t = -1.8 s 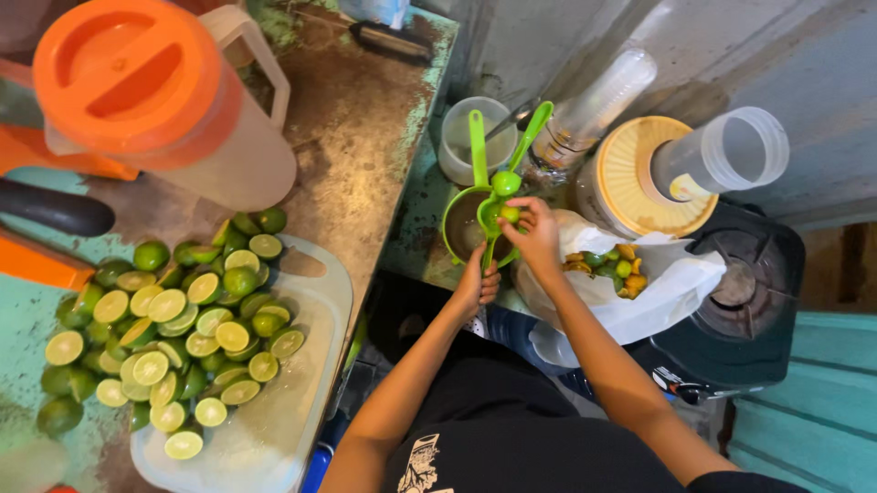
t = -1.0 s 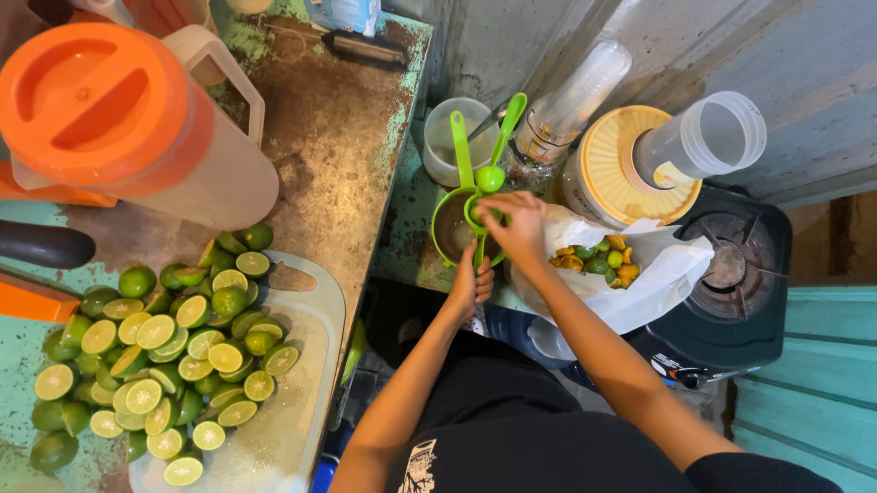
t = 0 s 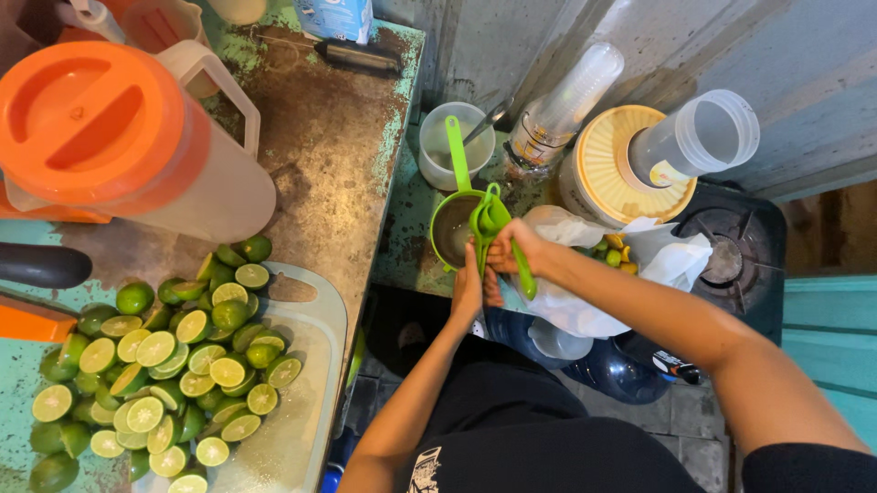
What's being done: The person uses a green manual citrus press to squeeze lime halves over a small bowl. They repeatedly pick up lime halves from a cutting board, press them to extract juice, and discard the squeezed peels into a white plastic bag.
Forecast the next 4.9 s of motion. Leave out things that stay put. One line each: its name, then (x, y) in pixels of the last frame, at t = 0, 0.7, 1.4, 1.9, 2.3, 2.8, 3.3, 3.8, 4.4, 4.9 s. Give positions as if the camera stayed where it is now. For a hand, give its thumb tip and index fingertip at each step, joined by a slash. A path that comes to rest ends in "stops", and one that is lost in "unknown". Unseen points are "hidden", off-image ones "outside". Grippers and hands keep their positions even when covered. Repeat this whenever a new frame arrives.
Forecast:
green citrus press: (489, 223) (487, 231) (490, 227) (485, 208) (480, 216) (481, 214) (475, 206) (480, 212) (484, 206) (492, 206)
lime half: hidden hidden hidden (484, 224) (525, 222) hidden hidden hidden hidden hidden
lime half: (284, 373) (284, 373) (284, 373) (284, 373) (284, 373) (284, 373) (284, 373) (293, 369) (507, 224) (491, 222)
left hand: (465, 249)/(489, 280) (463, 251)/(496, 252) (470, 253)/(484, 283) (472, 255)/(484, 286) (470, 256)/(480, 287) (471, 255)/(482, 284) (467, 247)/(477, 277) (469, 251)/(479, 281) stops
right hand: (502, 244)/(479, 241) (482, 253)/(478, 250) (494, 243)/(501, 254) (485, 238)/(480, 226) (536, 230)/(526, 226) (547, 242)/(547, 238) (268, 370)/(251, 327) (286, 393)/(272, 372) (520, 211)/(499, 215) (488, 234)/(490, 212)

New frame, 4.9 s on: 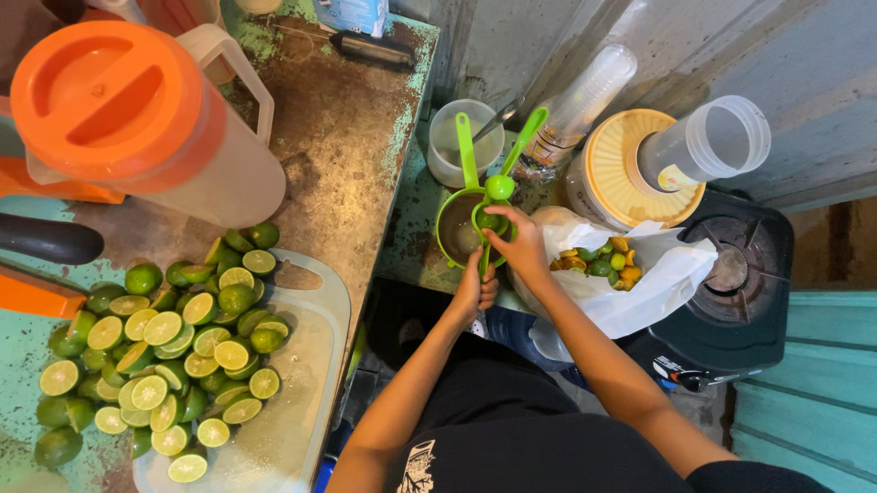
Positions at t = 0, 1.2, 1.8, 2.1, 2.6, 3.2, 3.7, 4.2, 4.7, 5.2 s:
green citrus press: (492, 204) (492, 204) (494, 214) (502, 218) (499, 222) (493, 226) (493, 230) (497, 225) (489, 203) (484, 207)
left hand: (477, 247)/(481, 279) (479, 247)/(483, 280) (480, 244)/(483, 278) (482, 248)/(485, 281) (482, 251)/(484, 281) (477, 252)/(486, 281) (479, 260)/(500, 261) (473, 250)/(483, 283) stops
right hand: (487, 231)/(490, 210) (494, 230)/(487, 210) (561, 137)/(519, 157) (522, 194)/(512, 222) (506, 237)/(483, 240) (492, 245)/(485, 245) (490, 251)/(490, 253) (495, 235)/(491, 252) (496, 220)/(486, 211) (519, 221)/(512, 215)

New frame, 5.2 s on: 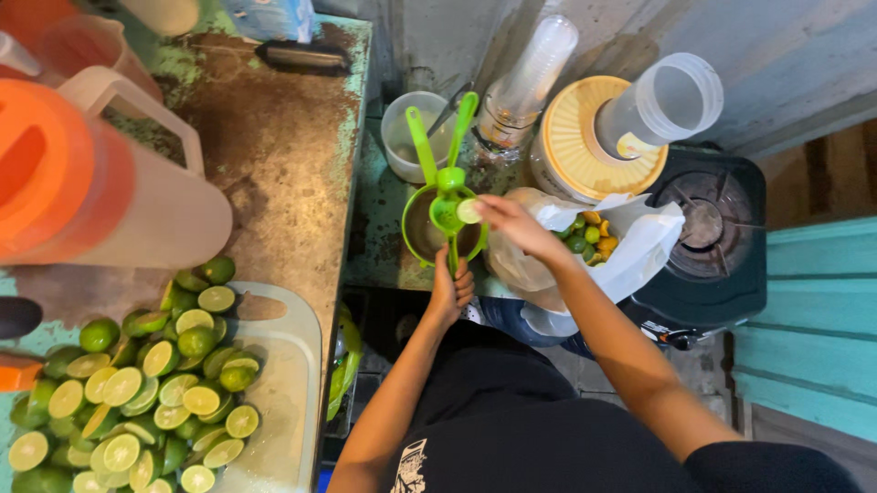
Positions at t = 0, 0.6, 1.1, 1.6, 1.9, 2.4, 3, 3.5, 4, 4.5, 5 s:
green citrus press: (448, 201) (448, 201) (455, 200) (453, 196) (463, 198) (457, 199) (453, 198) (455, 209) (462, 216) (459, 221) (463, 227)
lime half: (215, 299) (215, 299) (209, 299) (331, 259) (463, 211) (453, 214) (451, 212) (450, 211) hidden hidden hidden
left hand: (442, 244)/(454, 276) (440, 246)/(455, 275) (448, 239)/(456, 270) (442, 244)/(458, 268) (451, 244)/(458, 277) (449, 243)/(457, 277) (447, 243)/(455, 276) (444, 245)/(453, 278) (442, 246)/(454, 280) (440, 249)/(463, 275) (446, 253)/(470, 246)
right hand: (483, 212)/(476, 206) (503, 236)/(503, 233) (223, 314)/(184, 296) (345, 262)/(334, 242) (464, 219)/(469, 201) (457, 219)/(454, 205) (467, 205)/(462, 195) (477, 156)/(479, 174) (480, 236)/(467, 240) (469, 249)/(468, 253) (460, 256)/(465, 263)

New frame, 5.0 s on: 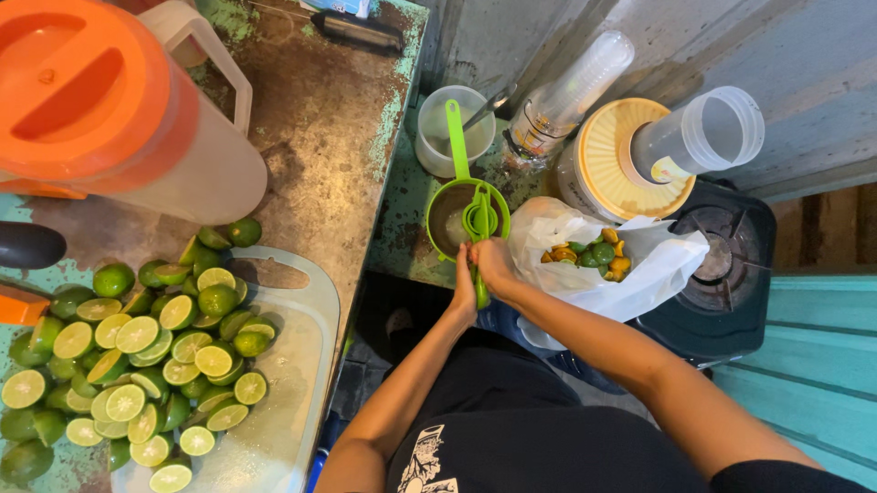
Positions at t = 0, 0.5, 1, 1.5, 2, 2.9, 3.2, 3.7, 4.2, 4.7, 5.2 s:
green citrus press: (480, 225) (478, 223) (480, 202) (479, 196) (482, 200) (475, 202) (481, 201) (472, 202) (486, 202) (485, 203) (482, 212)
lime half: (244, 231) (244, 231) (244, 231) (244, 231) (244, 231) (244, 231) (244, 231) (261, 241) (488, 219) (479, 217) (477, 215)
left hand: (460, 249)/(483, 245) (457, 247)/(478, 271) (468, 240)/(475, 276) (466, 243)/(473, 277) (469, 244)/(473, 279) (465, 243)/(469, 276) (490, 266)/(480, 237) (481, 264)/(472, 235) (469, 246)/(470, 280) stops
right hand: (474, 254)/(477, 261) (475, 248)/(476, 257) (505, 162)/(484, 196) (476, 236)/(471, 211) (480, 225)/(478, 217) (577, 230)/(571, 229) (325, 271)/(305, 250) (255, 259)/(246, 234) (486, 229)/(486, 204) (504, 199)/(499, 191) (517, 179)/(509, 196)

